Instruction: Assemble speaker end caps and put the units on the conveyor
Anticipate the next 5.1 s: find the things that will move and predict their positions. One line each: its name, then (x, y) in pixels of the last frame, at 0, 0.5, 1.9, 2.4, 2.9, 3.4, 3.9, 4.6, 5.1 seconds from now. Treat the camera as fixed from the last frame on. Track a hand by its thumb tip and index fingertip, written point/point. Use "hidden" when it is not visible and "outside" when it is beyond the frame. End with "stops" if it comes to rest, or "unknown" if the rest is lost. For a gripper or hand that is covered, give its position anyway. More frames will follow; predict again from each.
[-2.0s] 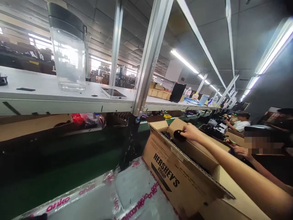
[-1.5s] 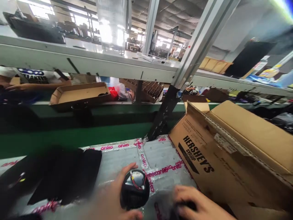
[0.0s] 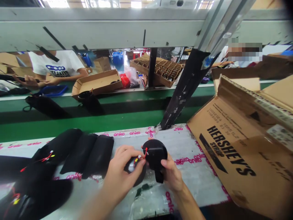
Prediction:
black end cap with strap: (155, 154) (160, 152) (152, 159) (150, 165) (141, 170) (129, 174) (132, 172) (129, 173) (126, 176)
black cylindrical speaker body: (135, 170) (135, 170) (132, 171) (130, 172) (126, 174) (126, 177) (131, 175) (129, 177) (128, 179)
left hand: (141, 158)/(143, 158) (141, 160)/(145, 161) (136, 164)/(140, 164) (137, 163)/(137, 164) (135, 169)/(139, 164) (116, 173)/(127, 156) (123, 164)/(133, 153) (119, 171)/(129, 154) (125, 159)/(137, 154)
right hand: (158, 160)/(149, 141) (162, 164)/(155, 137) (150, 176)/(150, 142) (148, 192)/(146, 146) (138, 196)/(143, 148) (128, 196)/(135, 145) (146, 169)/(145, 155) (145, 173)/(145, 162) (145, 171)/(145, 160)

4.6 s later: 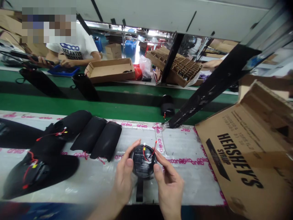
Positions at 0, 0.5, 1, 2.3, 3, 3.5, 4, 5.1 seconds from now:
black end cap with strap: (143, 161) (140, 161) (138, 156) (124, 106) (110, 78) stops
black cylindrical speaker body: (142, 164) (141, 165) (140, 161) (124, 117) (112, 90) stops
black cylindrical speaker body: (168, 106) (168, 106) (168, 106) (168, 106) (156, 121) (146, 135) (139, 149) (140, 162)
left hand: (129, 157)/(139, 144) (137, 147)/(148, 145) (137, 147)/(149, 144) (126, 163)/(131, 162) unknown
right hand: (154, 164)/(154, 154) (154, 161)/(154, 151) (155, 162)/(154, 148) (128, 128)/(133, 116) (144, 103)/(148, 94) (153, 145)/(140, 127) (162, 159)/(167, 142) (155, 155)/(152, 150)

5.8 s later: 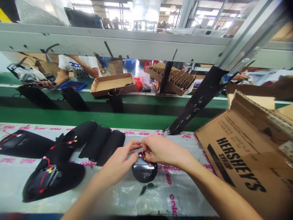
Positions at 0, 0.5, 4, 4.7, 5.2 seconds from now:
black end cap with strap: hidden hidden (266, 126) (206, 150) (173, 163)
left hand: (140, 154)/(145, 148) (142, 154)/(141, 156) unknown
right hand: (150, 154)/(148, 156) (150, 157)/(148, 160) (263, 130)/(264, 126) unknown

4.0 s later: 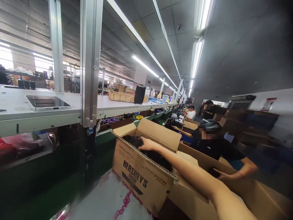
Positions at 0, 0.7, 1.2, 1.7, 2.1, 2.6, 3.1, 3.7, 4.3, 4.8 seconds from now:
black end cap with strap: (137, 142) (119, 187) outside outside outside outside outside outside outside outside

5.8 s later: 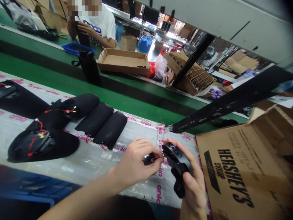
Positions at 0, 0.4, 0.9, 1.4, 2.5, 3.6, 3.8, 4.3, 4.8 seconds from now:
black cylindrical speaker body: (149, 160) (152, 161) (153, 162) (155, 159) (143, 157) (140, 158) (146, 162) stops
black end cap with strap: (177, 160) (177, 162) (178, 165) (175, 166) (159, 163) (154, 160) (149, 161) (148, 159) (146, 160)
left hand: (159, 157)/(163, 161) (158, 157)/(160, 160) (158, 158)/(160, 162) (158, 158)/(158, 161) (149, 160)/(154, 160) (146, 166)/(148, 149) (142, 182)/(146, 140) (140, 152)/(149, 143) (134, 152)/(140, 148)
right hand: (184, 170)/(175, 144) (188, 176)/(178, 146) (182, 176)/(174, 149) (176, 177)/(173, 151) (152, 181)/(168, 144) (158, 175)/(166, 144) (149, 174)/(158, 137) (160, 163)/(161, 146) (156, 167)/(157, 158)

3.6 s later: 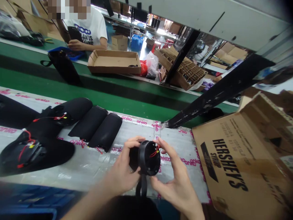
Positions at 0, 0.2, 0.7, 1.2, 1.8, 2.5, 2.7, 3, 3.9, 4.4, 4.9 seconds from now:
black cylindrical speaker body: (135, 158) (140, 161) (142, 160) (141, 161) (141, 160) (142, 160) (141, 159) (142, 159) (142, 161) stops
black end cap with strap: (149, 158) (143, 159) (144, 158) (142, 158) (142, 156) (142, 158) (142, 157) (142, 157) (144, 160) (144, 162) (144, 162)
left hand: (143, 165)/(142, 148) (137, 181)/(139, 139) (134, 151)/(144, 141) (128, 152)/(135, 148) (129, 149)/(136, 144) (141, 140)/(149, 144) (142, 139)/(150, 145) (142, 140)/(151, 146) (144, 142)/(154, 147) (143, 143)/(154, 149) (142, 144)/(153, 149)
right hand: (154, 172)/(158, 141) (145, 172)/(150, 135) (155, 160)/(156, 143) (153, 164)/(153, 155) (152, 162)/(153, 152) (152, 168)/(155, 152) (147, 174)/(156, 152) (144, 171)/(155, 151) (145, 176)/(153, 155) (148, 174)/(154, 156) (153, 175)/(156, 158)

